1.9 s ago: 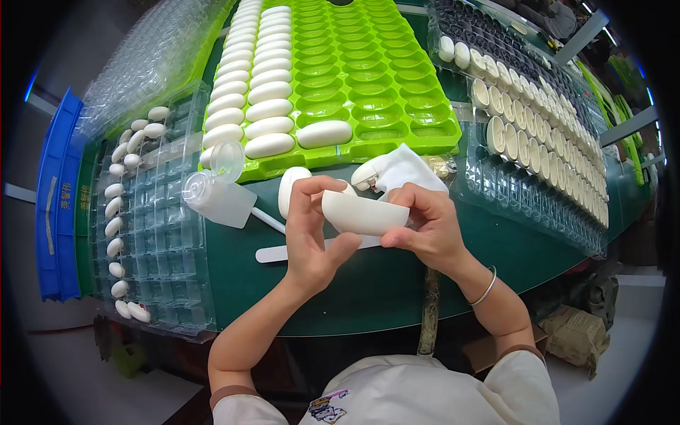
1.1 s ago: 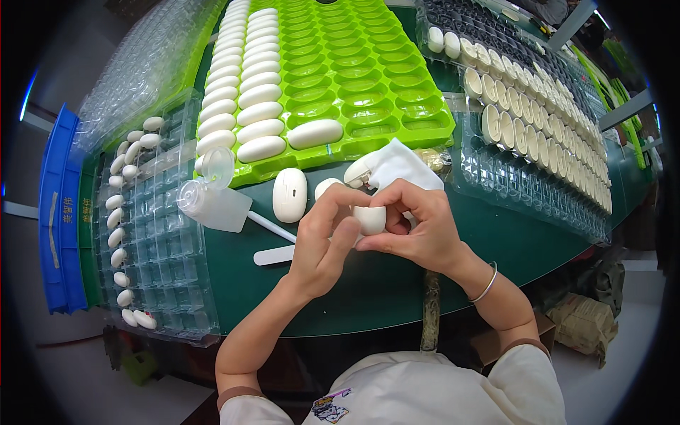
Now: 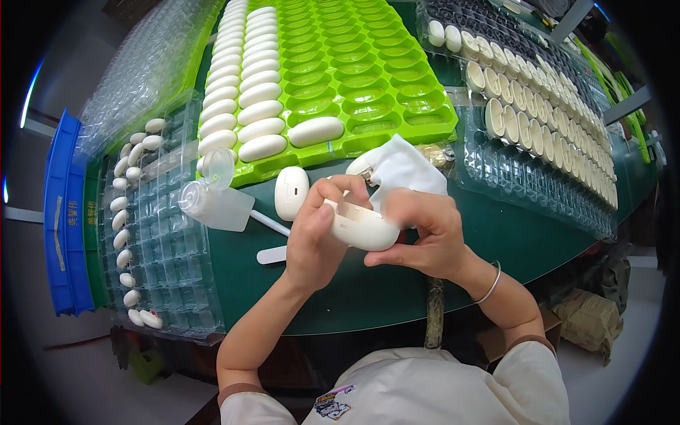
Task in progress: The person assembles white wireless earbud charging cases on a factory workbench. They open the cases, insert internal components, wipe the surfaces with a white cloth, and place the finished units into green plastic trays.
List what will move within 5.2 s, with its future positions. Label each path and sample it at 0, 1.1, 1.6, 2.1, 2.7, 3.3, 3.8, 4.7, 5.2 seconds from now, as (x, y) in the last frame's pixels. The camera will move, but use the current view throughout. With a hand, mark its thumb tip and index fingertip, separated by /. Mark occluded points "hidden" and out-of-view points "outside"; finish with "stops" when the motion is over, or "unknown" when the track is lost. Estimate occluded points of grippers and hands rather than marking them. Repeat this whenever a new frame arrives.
white hollow outer case shell: (362, 227) (376, 197) (378, 199) (373, 192) (370, 202) (384, 221) (401, 236) (404, 247) (405, 244)
white earbud case inner assembly with hinged lid: (152, 142) (152, 142) (152, 142) (152, 142) (127, 147) (370, 178) (380, 209) (369, 223) (362, 185)
left hand: (328, 207)/(340, 210) (332, 201)/(370, 208) (367, 255)/(357, 236) (147, 150)/(151, 137) (124, 158)/(124, 148) (345, 183)/(349, 152) (362, 210)/(371, 205) (358, 219)/(364, 216) (325, 195)/(325, 163)
right hand: (366, 264)/(380, 231) (424, 164)/(386, 183) (382, 214)/(379, 178) (380, 192)/(367, 154) (381, 198)/(354, 165) (383, 190)/(359, 199) (391, 180)/(371, 221) (377, 197)/(366, 231) (377, 199)/(365, 206)

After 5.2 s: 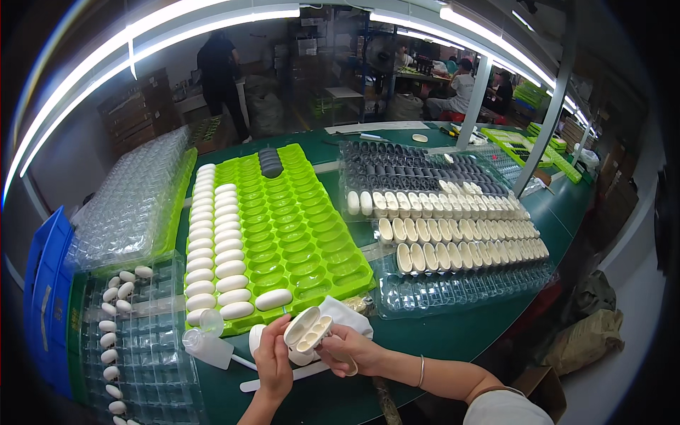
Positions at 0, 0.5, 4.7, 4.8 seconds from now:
white hollow outer case shell: (346, 363) (340, 354) (326, 355) (325, 356)
white earbud case inner assembly with hinged lid: (308, 330) (309, 338) (299, 349) (297, 350)
left hand: (285, 340)/(283, 320) (310, 350)/(303, 324) (293, 352)/(283, 334) (292, 351)/(284, 331)
right hand: (320, 338)/(314, 345) (314, 347)/(308, 345) (306, 360)/(308, 354) (306, 361)/(307, 355)

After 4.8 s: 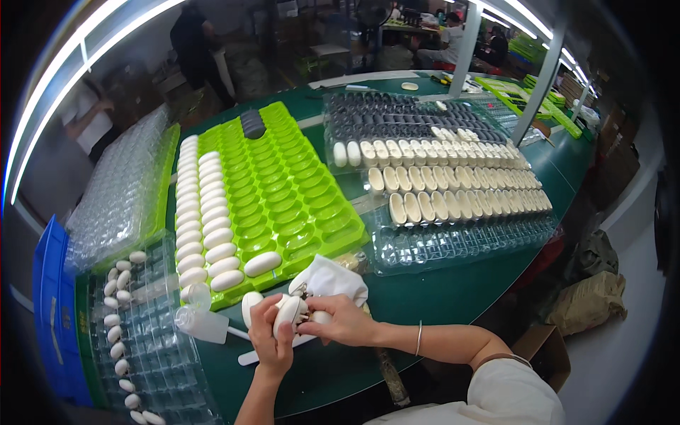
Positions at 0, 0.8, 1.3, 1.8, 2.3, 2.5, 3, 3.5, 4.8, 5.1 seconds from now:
white hollow outer case shell: (321, 320) (342, 331) (345, 326) (358, 296) (342, 307) (343, 303) (343, 302) (348, 307) (342, 301) (343, 302)
white earbud case inner assembly with hinged lid: (289, 317) (315, 309) (317, 285) (338, 246) (313, 288) (313, 286) (314, 285) (319, 281) (308, 286) (310, 286)
white wiping cloth: (335, 280) (335, 280) (335, 280) (326, 287) (277, 304) (281, 301) (283, 296) (276, 305) (221, 332) (157, 325)
left hand: (285, 318)/(277, 296) (292, 348)/(268, 295) (282, 321)/(267, 314) (329, 300)/(315, 293) (297, 310)/(287, 304) (301, 311)/(298, 303) (287, 302)/(285, 301) (268, 291)/(261, 298) (172, 318)/(193, 308) (159, 334)/(159, 325)
right hand: (301, 327)/(303, 321) (323, 329)/(314, 316) (327, 302)/(319, 295) (343, 266)/(343, 248) (320, 307)/(325, 282) (320, 308)/(319, 264) (322, 299)/(316, 261) (329, 291)/(321, 254) (321, 298)/(313, 262) (321, 297)/(313, 261)

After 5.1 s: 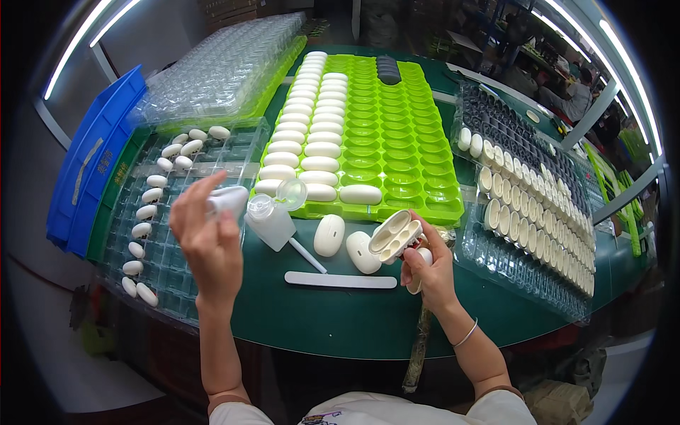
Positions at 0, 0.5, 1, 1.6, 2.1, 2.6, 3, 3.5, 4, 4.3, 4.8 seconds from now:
white hollow outer case shell: (419, 268) (418, 270) (415, 263) (405, 273) (408, 269) (415, 264) (414, 267) (418, 270) (428, 270) (425, 271) (420, 273)
white earbud case inner assembly with hinged lid: (396, 237) (392, 243) (391, 238) (382, 253) (385, 255) (393, 247) (391, 257) (396, 247) (411, 241) (409, 243) (398, 259)
white wiping cloth: (227, 202) (255, 209) (298, 186) (386, 237) (380, 237) (384, 244) (382, 251) (380, 258) (361, 231) (380, 255) (379, 255)
left hand: (220, 213)/(222, 204) (250, 226)/(247, 220) (277, 217)/(277, 197) (374, 259)/(373, 234) (374, 255)/(361, 249) (366, 254)/(371, 227) (369, 259)/(371, 242) (361, 238)/(379, 217) (337, 259)/(349, 208) (388, 287)/(361, 283) (372, 258)/(374, 253)
right hand: (404, 252)/(409, 216) (398, 259)/(403, 220) (396, 258)/(404, 214) (381, 276)/(390, 227) (386, 266)/(389, 224) (394, 261)/(397, 220) (393, 265)/(389, 227) (392, 265)/(397, 231) (416, 260)/(426, 212) (414, 263)/(413, 225) (405, 268)/(398, 241)

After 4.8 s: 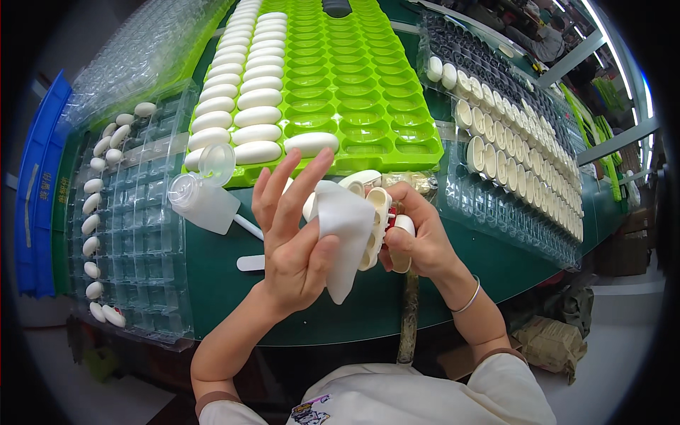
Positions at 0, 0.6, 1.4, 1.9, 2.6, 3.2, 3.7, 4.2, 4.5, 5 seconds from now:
white hollow outer case shell: (403, 240) (409, 256) (416, 254) (399, 236) (407, 235) hidden hidden hidden hidden hidden
white earbud case inner assembly with hinged lid: (372, 225) (369, 251) (383, 264) (363, 213) (372, 216) (373, 210) (409, 208) (414, 219) (393, 215) (398, 215)
white wiping cloth: (343, 234) (307, 214) (289, 231) (323, 235) (340, 243) (372, 249) (362, 242) (336, 234) (358, 237) (353, 231)
left hand: (336, 234)/(338, 223) (277, 193)/(317, 158) (269, 217)/(305, 204) (308, 227)/(323, 212) (323, 220)/(357, 213) (386, 272)/(395, 248) (372, 261)/(375, 236) (339, 281)/(329, 236) (389, 278)/(396, 253) (379, 265)/(383, 249)
right hand: (382, 237)/(368, 200) (394, 241)/(360, 222) (398, 241)/(353, 240) (373, 236)/(373, 194) (368, 238)/(394, 210) (367, 246)/(397, 217) (387, 241)/(425, 211) (389, 251)/(432, 213) (375, 246)/(415, 221) (376, 242)/(416, 220)

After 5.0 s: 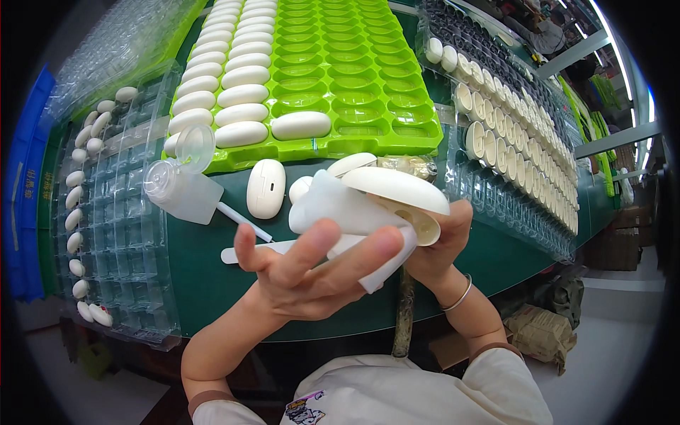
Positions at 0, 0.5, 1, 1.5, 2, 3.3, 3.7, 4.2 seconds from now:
white hollow outer case shell: hidden hidden hidden hidden hidden (426, 241) (411, 228) (396, 216)
white earbud case inner assembly with hinged lid: (398, 203) (422, 195) (391, 207) (401, 200) (402, 200) (418, 178) (413, 210) (353, 204)
white wiping cloth: (348, 221) (339, 215) (338, 233) (322, 244) (347, 244) (349, 267) stops
left hand: (378, 259)/(382, 242) (333, 232)/(311, 211) (353, 237)/(312, 251) (326, 251)/(320, 215) (348, 257)/(348, 256) (352, 276)/(334, 259) (358, 263)/(333, 231) (356, 237)/(347, 169)
right hand: (373, 232)/(418, 209) (391, 231)/(441, 198) (381, 247)/(410, 211) (389, 234)/(421, 197) (393, 240)/(425, 200) (439, 200)/(422, 169) (430, 207)/(392, 167) (360, 223)/(370, 185)

